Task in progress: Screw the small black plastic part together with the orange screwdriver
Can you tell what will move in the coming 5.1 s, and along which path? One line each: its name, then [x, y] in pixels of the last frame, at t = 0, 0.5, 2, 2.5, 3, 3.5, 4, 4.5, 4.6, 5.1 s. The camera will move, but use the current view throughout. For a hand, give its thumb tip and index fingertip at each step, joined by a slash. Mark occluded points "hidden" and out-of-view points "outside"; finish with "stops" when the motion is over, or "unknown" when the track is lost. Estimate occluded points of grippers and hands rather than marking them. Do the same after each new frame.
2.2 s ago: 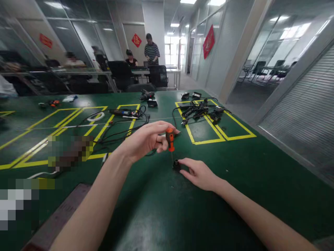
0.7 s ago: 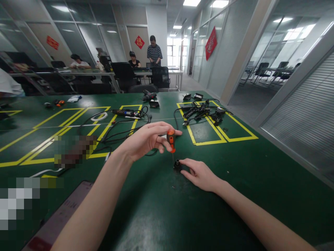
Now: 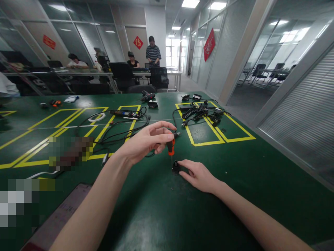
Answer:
left hand: [175, 137]/[174, 132] [176, 134]/[178, 132] [175, 133]/[176, 126] [175, 132]/[174, 123] [176, 132]/[176, 125] [175, 133]/[176, 129] [174, 132]/[173, 134] [171, 128]/[173, 132] [171, 131]/[174, 128] [177, 135]/[175, 129]

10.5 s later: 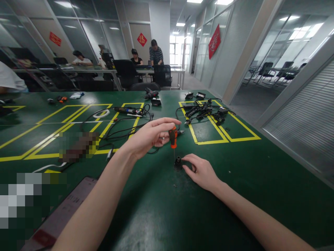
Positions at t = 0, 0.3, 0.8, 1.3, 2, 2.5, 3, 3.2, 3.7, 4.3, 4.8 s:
left hand: [178, 126]/[180, 125] [177, 125]/[178, 130] [178, 129]/[178, 131] [178, 128]/[178, 128] [179, 133]/[171, 132] [185, 131]/[172, 131] [172, 139]/[175, 135] [176, 136]/[189, 128] [176, 137]/[196, 120] [181, 140]/[193, 117] [183, 141]/[190, 124]

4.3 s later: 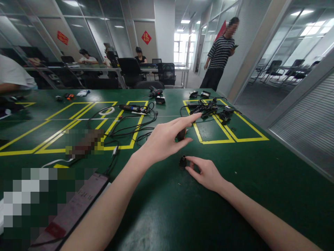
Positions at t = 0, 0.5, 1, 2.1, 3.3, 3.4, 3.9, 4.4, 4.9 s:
small black plastic part: [184, 162] [184, 161] [184, 162] [183, 162] [180, 158] stops
left hand: [188, 138]/[201, 115] [190, 139]/[198, 122] [189, 138]/[190, 129] [182, 123]/[182, 134] [177, 121]/[180, 120] [179, 124]/[181, 116] [180, 123]/[181, 120] stops
right hand: [188, 168]/[184, 160] [188, 168]/[184, 160] [188, 168]/[184, 160] [187, 168]/[183, 159] [180, 165]/[178, 154] [180, 165]/[178, 155] [181, 163]/[180, 154] stops

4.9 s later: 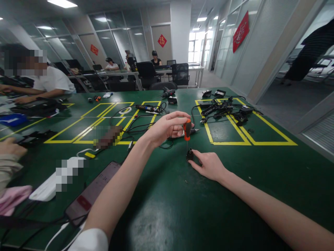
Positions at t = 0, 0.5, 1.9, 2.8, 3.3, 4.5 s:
left hand: [190, 120]/[191, 118] [198, 124]/[190, 123] [189, 121]/[182, 121] [189, 116]/[189, 129] [195, 121]/[185, 124] [189, 116]/[186, 121]

